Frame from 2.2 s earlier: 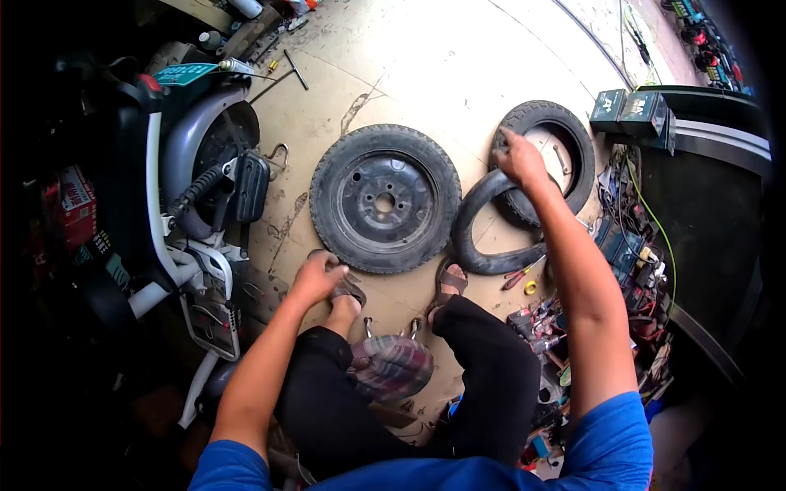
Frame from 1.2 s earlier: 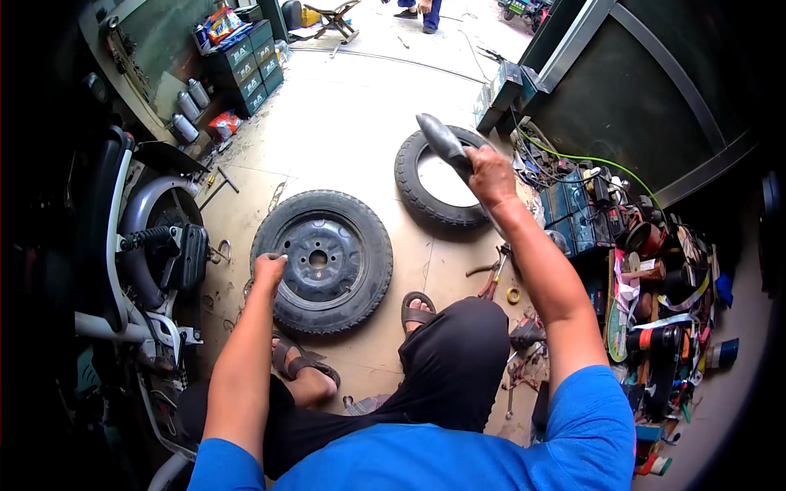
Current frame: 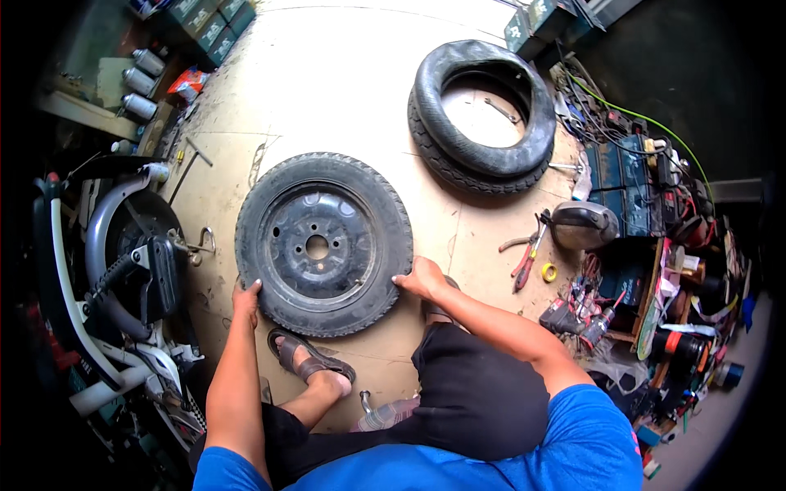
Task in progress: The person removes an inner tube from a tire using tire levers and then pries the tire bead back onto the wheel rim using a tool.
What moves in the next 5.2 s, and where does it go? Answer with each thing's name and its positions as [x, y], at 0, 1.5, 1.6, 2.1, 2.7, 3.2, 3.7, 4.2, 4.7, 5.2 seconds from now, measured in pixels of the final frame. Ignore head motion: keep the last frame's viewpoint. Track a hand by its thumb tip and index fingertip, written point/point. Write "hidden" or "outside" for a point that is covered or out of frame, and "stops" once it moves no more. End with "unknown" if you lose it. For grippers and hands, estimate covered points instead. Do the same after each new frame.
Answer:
wheel with tire on black steel rim: [318, 247] [314, 259] [314, 259] [314, 259] [314, 259] [328, 255] [303, 230] [323, 248] [321, 251] [317, 247]
flat tire lever with orange-yellow handle: hidden [404, 285] [405, 292] [364, 250] [396, 257] [483, 268] [435, 271] [419, 234] [401, 224] [391, 222]
flat tire lever with orange-yellow handle: hidden [410, 275] [410, 282] [376, 230] [410, 246] [488, 264] [471, 264] [440, 260] stops
left hand: [259, 280]/[250, 273] [334, 256]/[322, 220] [351, 272]/[357, 239] [403, 264]/[405, 268] [439, 277]/[437, 267] [323, 271]/[309, 264] [266, 273]/[244, 275] [278, 276]/[257, 277] [288, 286]/[249, 283] [292, 282]/[265, 283]
right hand: [394, 279]/[411, 271] [426, 291]/[430, 288] [427, 300]/[429, 296] [447, 260]/[421, 237] [424, 306]/[429, 292] [490, 281]/[500, 286] [447, 288]/[447, 269] [436, 242]/[431, 235] [416, 235]/[414, 231] [399, 229]/[404, 232]

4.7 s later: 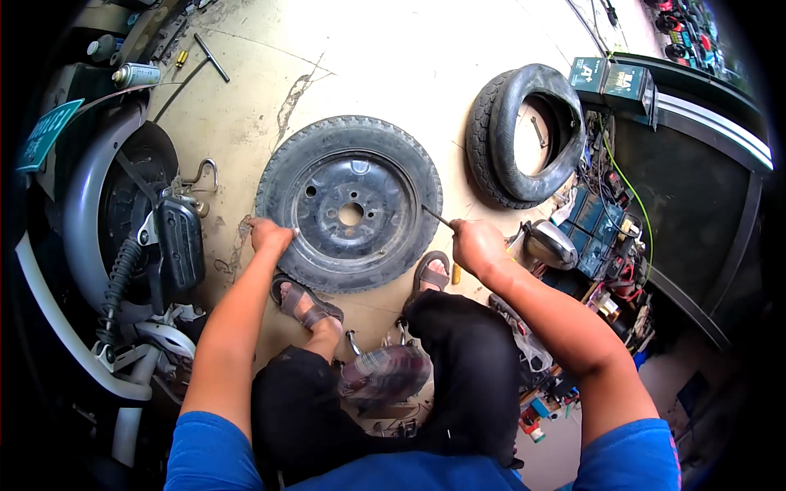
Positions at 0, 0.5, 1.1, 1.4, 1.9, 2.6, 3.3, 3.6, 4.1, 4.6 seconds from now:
flat tire lever with orange-yellow handle: [448, 225] [440, 220] [442, 224] [441, 222] [448, 190] [354, 143] [319, 152] [323, 149] [332, 154] [337, 144]
left hand: [296, 231]/[248, 220] [302, 229]/[267, 222] [302, 232]/[264, 225] [301, 234]/[263, 228] [301, 233]/[256, 226] [318, 217]/[270, 217] [504, 424]/[466, 356] [498, 369]/[443, 318] [448, 327]/[411, 306] [450, 303]/[425, 292]
right hand: [461, 242]/[456, 233] [450, 233]/[447, 231] [448, 237]/[445, 230] [446, 233]/[447, 232] [462, 199]/[458, 193] [375, 140]/[381, 144] [336, 158]/[337, 158] [336, 154]/[339, 155] [353, 166]/[353, 164] [357, 153]/[360, 151]

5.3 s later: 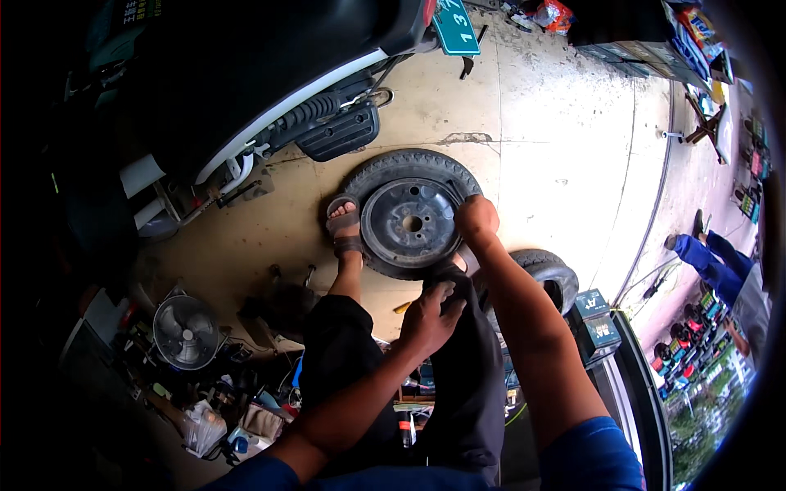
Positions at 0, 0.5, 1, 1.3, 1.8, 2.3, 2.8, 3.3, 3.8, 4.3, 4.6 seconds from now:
flat tire lever with orange-yellow handle: [459, 196] [456, 196] [449, 192] [463, 199] [443, 182] [435, 177] [442, 184] [434, 186] [426, 188] [435, 167] [425, 166]
left hand: [461, 304]/[450, 285] [463, 317]/[453, 299] [438, 308]/[435, 299] [429, 314]/[424, 310] [459, 303]/[456, 297] [442, 301]/[439, 295] [443, 304]/[439, 297] [426, 293]/[424, 288] [430, 293]/[427, 288] stops
right hand: [462, 211]/[462, 213] [458, 209]/[460, 209] [453, 210]/[453, 209] [469, 213]/[469, 213] [460, 185]/[454, 182] [437, 175]/[438, 178] [455, 185]/[455, 186] [428, 173]/[430, 170] [435, 203]/[433, 206] [457, 162]/[460, 162] [442, 152]/[438, 153]

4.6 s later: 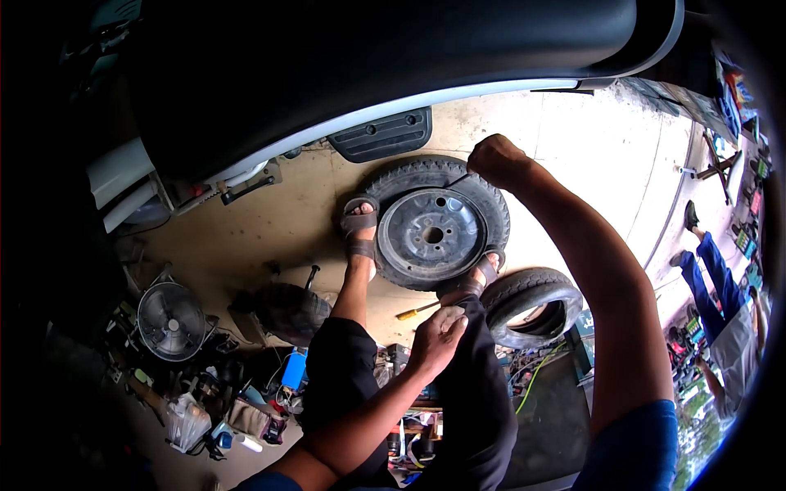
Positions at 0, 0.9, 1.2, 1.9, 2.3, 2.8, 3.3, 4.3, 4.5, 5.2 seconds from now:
flat tire lever with orange-yellow handle: [465, 177] [440, 190] [451, 193] [476, 199] [462, 197] [478, 199] [461, 201] [444, 210] [438, 201] [433, 216]
left hand: [465, 317]/[463, 312] [463, 320]/[458, 313] [464, 317]/[458, 310] [460, 317]/[455, 310] [462, 322]/[458, 315] [465, 319]/[462, 312] [465, 315]/[460, 308] [469, 242]/[448, 234] [468, 233]/[448, 232] [452, 255]/[432, 232]
right hand: [486, 165]/[480, 164] [454, 202]/[454, 204] [460, 203]/[465, 206] [480, 202]/[487, 209] [465, 200]/[474, 209] [489, 208]/[489, 209] [465, 210]/[470, 215] [424, 230]/[429, 226] [421, 229]/[427, 224] [405, 245]/[416, 230]

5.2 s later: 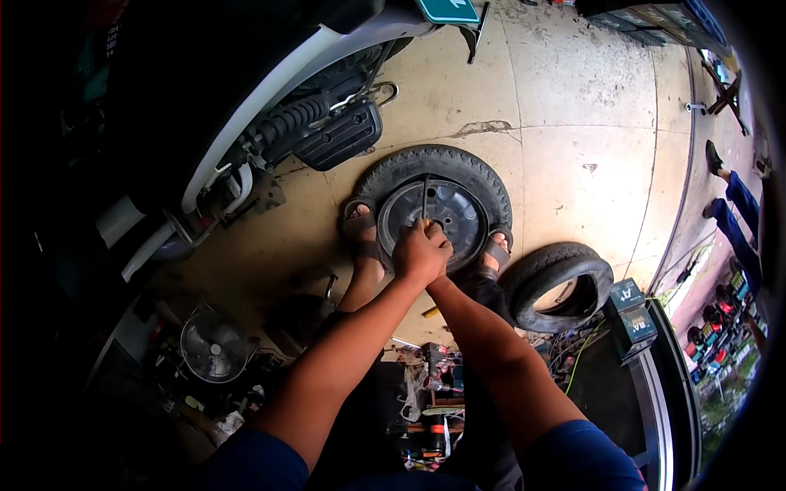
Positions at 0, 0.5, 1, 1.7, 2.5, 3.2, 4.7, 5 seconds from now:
flat tire lever with orange-yellow handle: [434, 311] [434, 311] hidden hidden [444, 298] [492, 281] [507, 194] [502, 185]
left hand: [445, 243]/[423, 224] [450, 235]/[426, 224] [446, 260]/[416, 234] [426, 236]/[417, 233] [413, 221]/[406, 228] [424, 226]/[412, 228] [424, 217]/[416, 228] [423, 225]/[421, 232]
right hand: [407, 242]/[416, 226] [403, 240]/[416, 221] [406, 252]/[414, 243] [416, 277]/[423, 263] [431, 308]/[437, 310] [486, 306]/[496, 299] [519, 195]/[522, 187] [514, 186]/[518, 181]

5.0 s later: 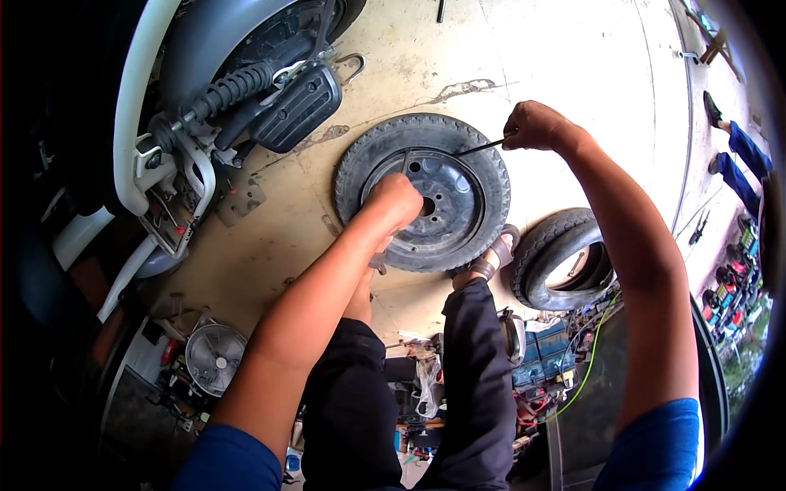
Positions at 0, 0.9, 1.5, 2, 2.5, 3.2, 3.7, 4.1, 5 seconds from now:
flat tire lever with orange-yellow handle: [404, 171] [405, 188] [399, 173] [406, 173] [420, 174] [394, 188] [395, 191] [387, 192] [332, 200]
flat tire lever with orange-yellow handle: [493, 145] [451, 201] [484, 159] [459, 163] [472, 168] [431, 185] [433, 191] [422, 191] [420, 187]
left hand: [408, 203]/[408, 212] [412, 207]/[403, 209] [401, 199]/[399, 201] [409, 197]/[405, 198] [429, 196]/[419, 203] [390, 208]/[387, 208] [394, 218]/[384, 215] [387, 216]/[379, 212] [312, 197]/[312, 195]
right hand: [507, 147]/[511, 142] [443, 234]/[453, 226] [503, 162]/[514, 174] [470, 168]/[474, 170] [472, 173]/[472, 174] [408, 202]/[419, 211] [409, 214]/[419, 219] [408, 214]/[412, 212] [442, 196]/[448, 205]

